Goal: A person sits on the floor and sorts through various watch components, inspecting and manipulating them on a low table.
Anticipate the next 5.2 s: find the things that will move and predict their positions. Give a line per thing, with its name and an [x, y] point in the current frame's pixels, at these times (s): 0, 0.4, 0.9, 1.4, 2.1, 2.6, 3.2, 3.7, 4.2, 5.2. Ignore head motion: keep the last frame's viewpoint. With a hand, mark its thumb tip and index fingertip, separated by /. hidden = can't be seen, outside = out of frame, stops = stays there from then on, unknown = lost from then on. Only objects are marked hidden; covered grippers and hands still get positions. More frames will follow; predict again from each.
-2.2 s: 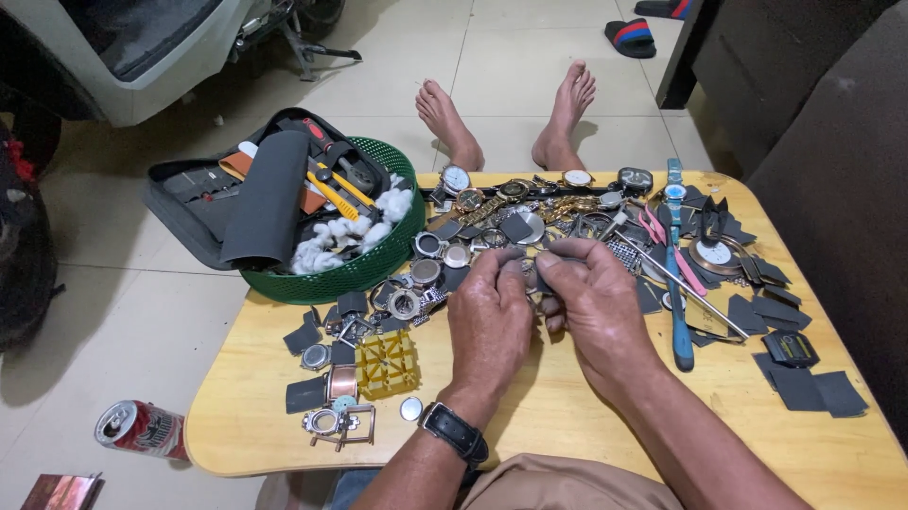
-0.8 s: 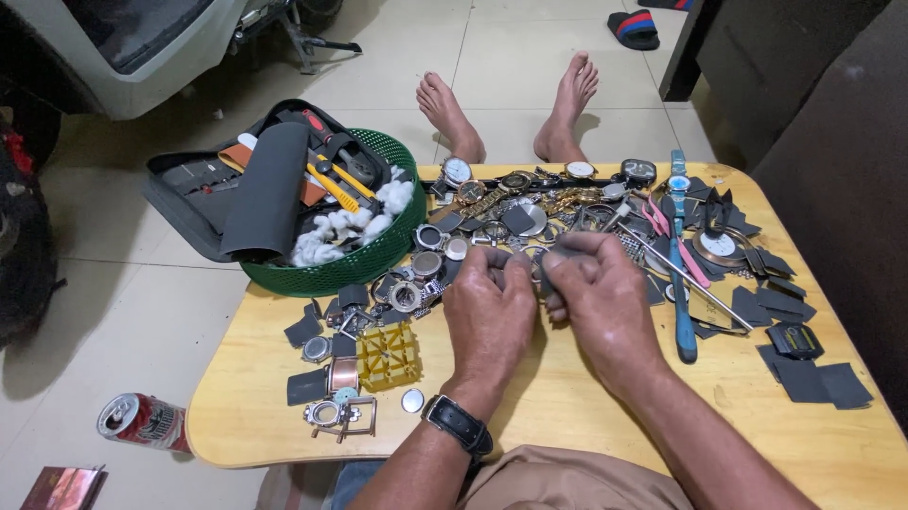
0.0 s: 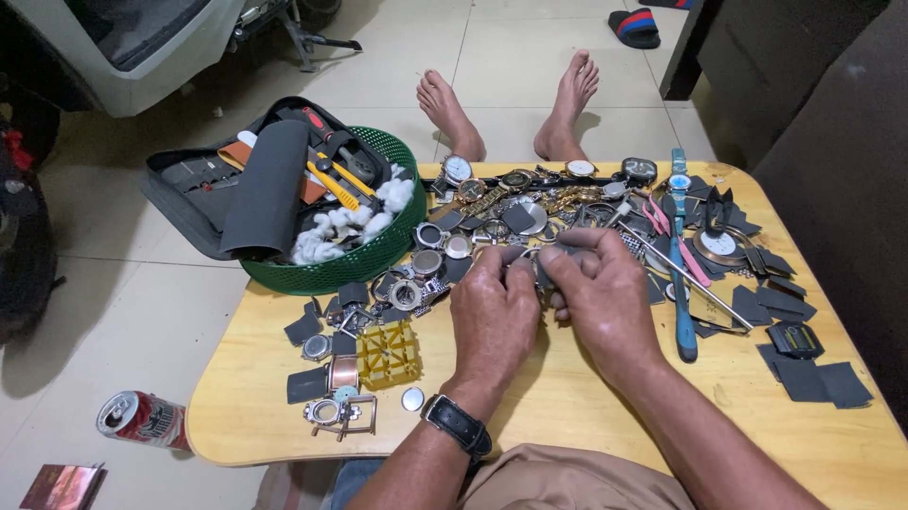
silver watch case: [536, 269] [539, 270] [533, 273] [527, 265] [518, 263] [520, 266] [520, 263] [510, 253] stops
dark sandpaper square: [545, 269] [548, 262] [545, 274] [540, 283] [545, 320] stops
blue-handled sanding tool: [680, 292] [680, 292] [680, 292] [680, 292] [681, 301] [681, 306] [660, 175] [571, 274] [574, 284] [656, 233]
tan printed sandpaper piece: [709, 306] [709, 306] [709, 306] [709, 306] hidden hidden [785, 274] [706, 264] stops
left hand: [516, 267]/[528, 258] [518, 268]/[530, 252] [512, 269]/[516, 251] [509, 260]/[508, 241] [509, 252]/[504, 231] [515, 260]/[508, 231] [515, 261]/[503, 227] [501, 261]/[489, 228] stops
right hand: [548, 254]/[561, 239] [554, 248]/[566, 237] [548, 260]/[560, 242] [538, 264]/[556, 244] [645, 231]/[649, 226] [680, 249]/[694, 222] [685, 184]/[668, 151] [558, 280]/[538, 256] [551, 287]/[537, 267] [650, 250]/[658, 231]

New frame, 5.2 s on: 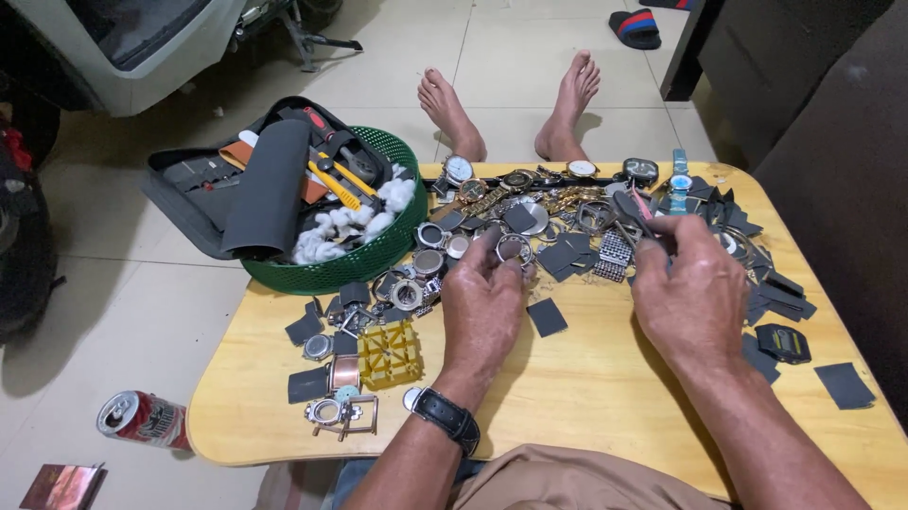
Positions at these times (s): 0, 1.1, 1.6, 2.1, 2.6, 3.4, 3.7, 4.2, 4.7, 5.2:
blue-handled sanding tool: [654, 231] [557, 281] [582, 263] [564, 292] [569, 278] [573, 274] [574, 281] [574, 278] [575, 287] [578, 286]
left hand: [513, 268]/[494, 225] [501, 265]/[483, 230] [497, 268]/[484, 229] [496, 252]/[496, 229] [502, 245]/[498, 227] [498, 252]/[499, 232] [489, 256]/[492, 232] [504, 258]/[518, 238] [498, 257]/[508, 234] [511, 240]/[517, 226]
right hand: [648, 248]/[656, 229] [550, 288]/[538, 275] [580, 267]/[571, 249] [543, 288]/[534, 272] [559, 274]/[548, 260] [564, 270]/[554, 258] [560, 281]/[552, 268] [561, 273]/[553, 263] [553, 278]/[544, 267] [553, 283]/[545, 271]

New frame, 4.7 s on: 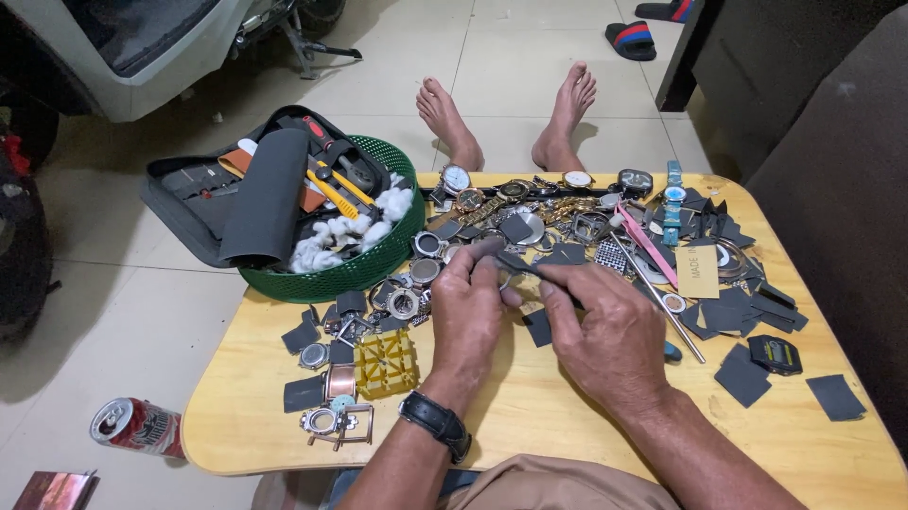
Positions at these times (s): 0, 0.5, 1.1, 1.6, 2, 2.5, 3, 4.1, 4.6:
silver watch case: [504, 275] [511, 267] [513, 267] [506, 262] [512, 268] [518, 263] stops
blue-handled sanding tool: [569, 295] [572, 293] [585, 280] [575, 285] [575, 284] [579, 283] stops
left hand: [493, 264]/[504, 241] [506, 247]/[512, 233] [493, 238]/[526, 255] [493, 240]/[501, 254] [505, 252]/[516, 256] [510, 260]/[526, 261] [503, 259]/[517, 259] [510, 262]/[521, 264] [513, 258]/[533, 272]
right hand: [547, 285]/[539, 274] [547, 290]/[539, 278] [570, 270]/[566, 257] [559, 274]/[548, 263] [555, 273]/[545, 265] [561, 272]/[550, 264] [569, 276]/[557, 267] [553, 277]/[545, 268] [561, 270]/[557, 265]

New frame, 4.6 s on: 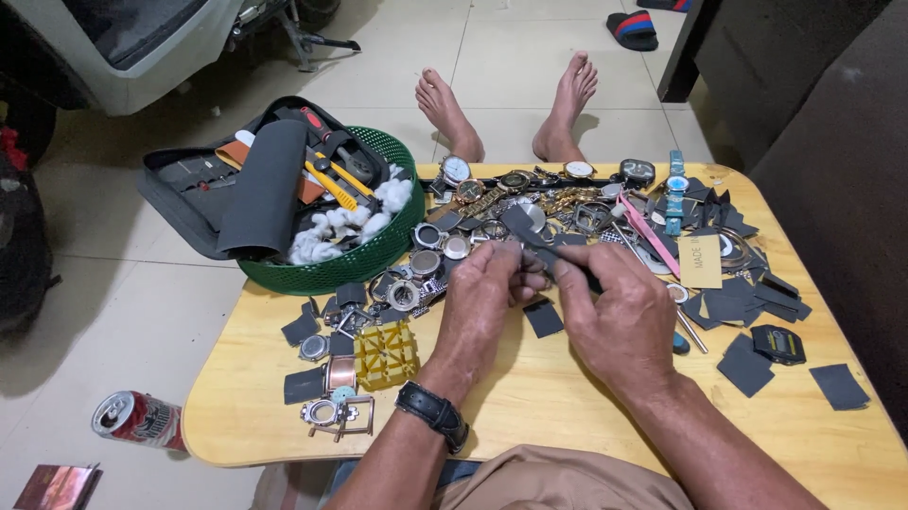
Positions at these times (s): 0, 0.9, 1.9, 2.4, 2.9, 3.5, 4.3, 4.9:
silver watch case: [526, 259] [523, 262] [523, 259] [530, 259] [525, 262] [514, 261] [509, 248] [528, 252]
left hand: [516, 250]/[535, 264] [511, 250]/[532, 261] [510, 248]/[525, 246] [526, 262]/[535, 253] [517, 266]/[539, 263] [500, 249]/[521, 250] [494, 246]/[511, 244] [531, 258]/[537, 255]

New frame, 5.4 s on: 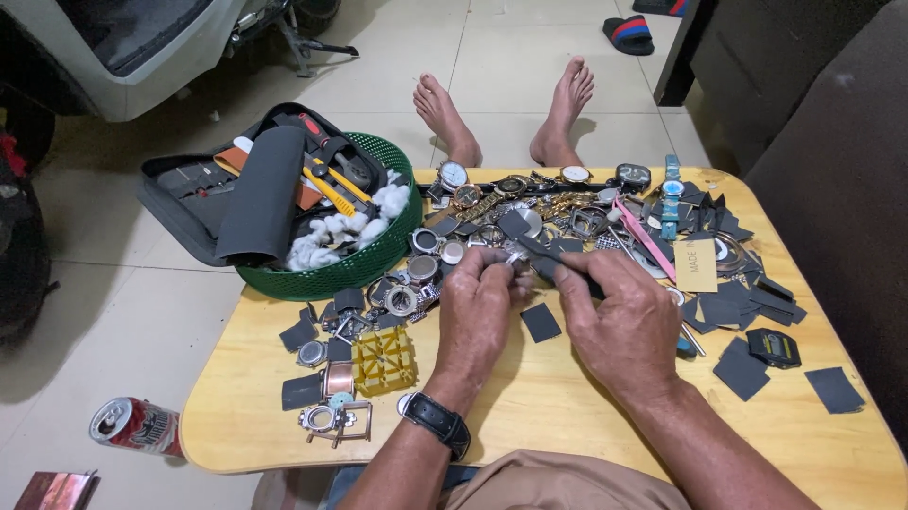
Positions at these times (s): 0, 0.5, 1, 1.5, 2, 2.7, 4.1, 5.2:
silver watch case: [515, 264] [507, 263] [507, 265] [513, 258] [503, 256] [490, 257] [510, 258] [508, 258]
blue-handled sanding tool: [590, 285] [581, 288] [578, 288] [586, 283] [587, 284] [605, 283] [676, 330] [676, 330]
left hand: [508, 265]/[526, 264] [489, 254]/[510, 256] [491, 251]/[506, 252] [516, 258]/[528, 260] [489, 247]/[512, 249] [480, 240]/[492, 243] [487, 247]/[502, 249] [487, 248]/[500, 250]
right hand: [568, 269]/[561, 265] [560, 277]/[552, 270] [557, 279]/[551, 270] [561, 271]/[559, 265] [561, 271]/[559, 262] [579, 270]/[577, 260] [555, 271]/[571, 246] [575, 256]/[577, 231]

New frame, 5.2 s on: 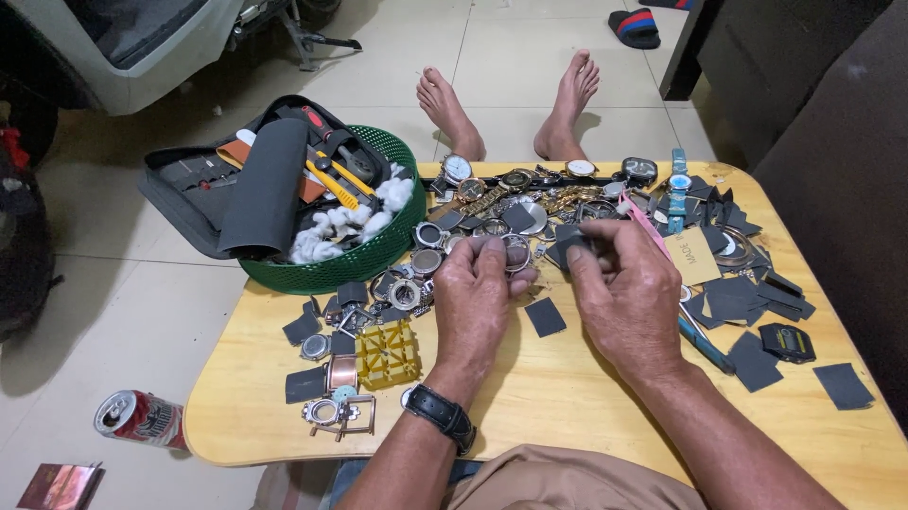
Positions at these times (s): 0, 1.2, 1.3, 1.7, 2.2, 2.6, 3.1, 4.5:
silver watch case: [512, 254] [532, 271] [541, 278] [543, 276] [537, 275] [541, 276] [537, 275] [556, 273]
dark sandpaper square: [565, 252] [538, 268] [545, 256] [551, 260] [548, 264] [547, 255] [547, 265] [564, 246]
left hand: [491, 243]/[504, 245] [510, 255]/[529, 262] [518, 256]/[535, 267] [513, 255]/[530, 265] [510, 253]/[524, 263] [517, 256]/[528, 266] [511, 252]/[523, 263] [528, 260]/[540, 272]
right hand: [580, 252]/[582, 226] [540, 257]/[549, 252] [558, 248]/[567, 245] [559, 250]/[572, 232] [550, 257]/[559, 233] [550, 248]/[561, 233] [553, 255]/[559, 234] [571, 235]/[576, 231]

